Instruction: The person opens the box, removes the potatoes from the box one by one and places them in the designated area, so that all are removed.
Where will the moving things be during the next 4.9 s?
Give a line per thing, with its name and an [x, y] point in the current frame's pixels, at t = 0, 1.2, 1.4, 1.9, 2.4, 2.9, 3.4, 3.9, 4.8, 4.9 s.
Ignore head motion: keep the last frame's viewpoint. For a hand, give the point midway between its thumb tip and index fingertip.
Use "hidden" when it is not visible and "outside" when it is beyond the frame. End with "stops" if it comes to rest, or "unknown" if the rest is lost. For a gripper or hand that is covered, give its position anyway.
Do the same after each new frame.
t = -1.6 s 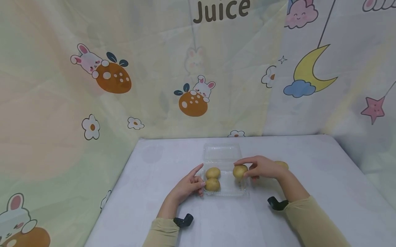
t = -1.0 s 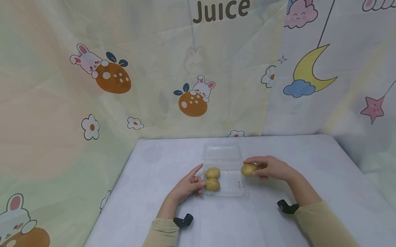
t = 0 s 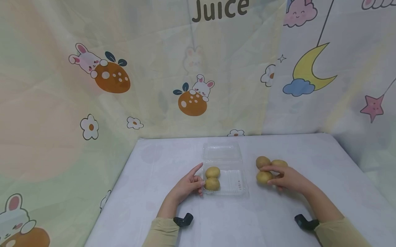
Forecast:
right hand: [266, 178] [271, 178] [271, 178] [271, 176] [271, 173] [258, 169] [241, 163] [231, 162] [217, 167] [216, 168]

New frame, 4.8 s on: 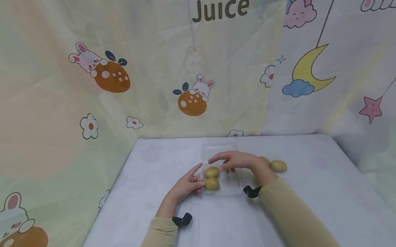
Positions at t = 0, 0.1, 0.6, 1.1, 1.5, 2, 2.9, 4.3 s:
yellow potato: [212, 172] [212, 172] [212, 172] [212, 172] [212, 172] [214, 175] [215, 175] [223, 165]
right hand: [216, 167] [215, 168] [214, 165] [212, 170] [213, 175] [214, 177] [214, 176] [222, 167]

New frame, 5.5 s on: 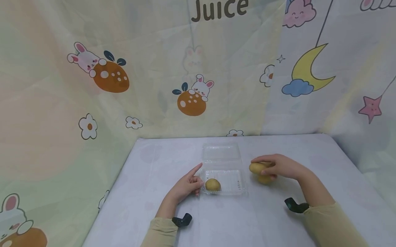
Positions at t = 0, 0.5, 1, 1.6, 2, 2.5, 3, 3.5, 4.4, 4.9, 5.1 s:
yellow potato: [258, 168] [275, 172] [282, 176] [284, 178] stops
right hand: [258, 169] [276, 172] [283, 175] [285, 178] [285, 178] [285, 178] [286, 177] [276, 170] [234, 167] [218, 172] [214, 174]

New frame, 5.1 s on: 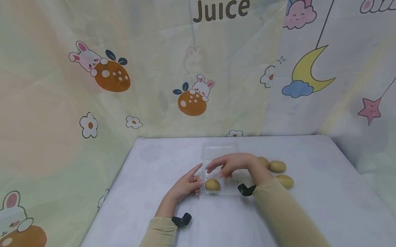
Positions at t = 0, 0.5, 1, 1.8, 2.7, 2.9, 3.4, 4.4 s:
yellow potato: [212, 185] [213, 185] [213, 185] [214, 184] [238, 166] [249, 162] [274, 162] [295, 164]
right hand: [214, 174] [210, 182] [212, 185] [213, 185] [240, 166] [251, 162] [277, 160] [299, 162]

